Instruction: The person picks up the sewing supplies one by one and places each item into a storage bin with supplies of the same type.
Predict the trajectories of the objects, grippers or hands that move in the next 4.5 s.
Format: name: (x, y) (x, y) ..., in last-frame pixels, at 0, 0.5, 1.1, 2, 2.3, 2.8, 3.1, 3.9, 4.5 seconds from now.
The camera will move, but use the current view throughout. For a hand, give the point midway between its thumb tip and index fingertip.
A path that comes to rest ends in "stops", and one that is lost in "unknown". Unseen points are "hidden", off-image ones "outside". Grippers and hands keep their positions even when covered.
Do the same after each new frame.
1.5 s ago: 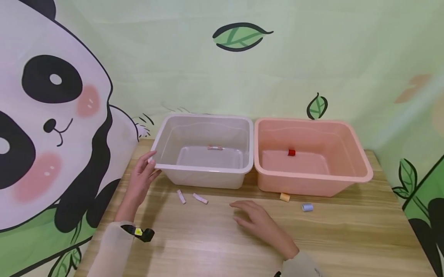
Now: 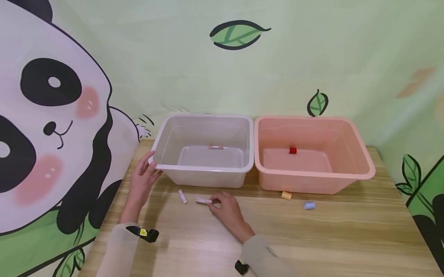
small white needle packet: (203, 201) (211, 198) (213, 183) (206, 110) (197, 110) (198, 122) (197, 121) (203, 149) (203, 149)
right hand: (208, 196) (217, 193) (221, 180) (212, 113) (204, 112) (203, 123) (200, 123) (197, 136) (200, 185)

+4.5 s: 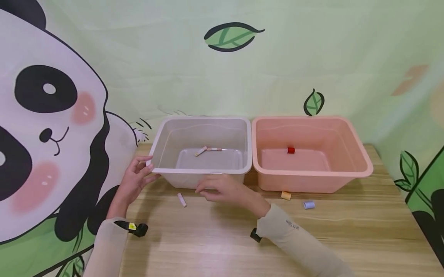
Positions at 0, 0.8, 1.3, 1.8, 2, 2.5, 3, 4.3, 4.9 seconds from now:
small white needle packet: (182, 199) (182, 199) (182, 199) (192, 203) (201, 203) (214, 197) (219, 181) (220, 128) (210, 111)
right hand: (198, 188) (188, 198) (189, 196) (199, 199) (207, 197) (220, 191) (226, 177) (227, 129) (216, 113)

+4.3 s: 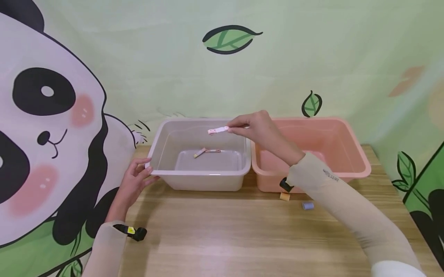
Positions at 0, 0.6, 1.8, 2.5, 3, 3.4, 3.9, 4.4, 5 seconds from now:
small white needle packet: (219, 130) (209, 113) (236, 153) stops
light blue thread spool: (308, 205) (308, 205) (308, 205) (308, 205) (308, 205) (308, 205) (308, 205) (309, 204) (317, 203)
right hand: (225, 131) (215, 115) (239, 135) (260, 176) (281, 193) (297, 194) (306, 197) (300, 199) (307, 199)

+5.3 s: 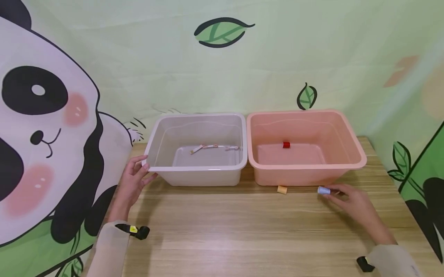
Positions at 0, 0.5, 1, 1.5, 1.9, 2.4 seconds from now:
light blue thread spool: (324, 191) (323, 188) (312, 176) (304, 146) (305, 122) (298, 110)
right hand: (316, 189) (316, 187) (304, 174) (295, 148) (296, 126) (290, 113)

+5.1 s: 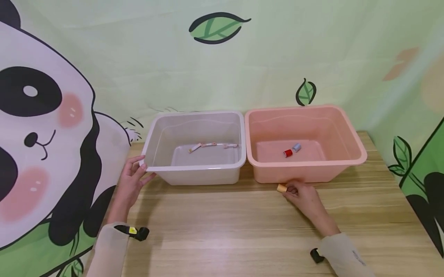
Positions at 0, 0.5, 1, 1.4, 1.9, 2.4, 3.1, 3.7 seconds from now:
orange thread spool: (282, 188) (281, 191) (283, 181) (285, 177) (292, 153) (294, 142) (291, 121) (280, 115)
right hand: (277, 187) (277, 189) (279, 180) (282, 174) (288, 154) (289, 145) (287, 123) (277, 116)

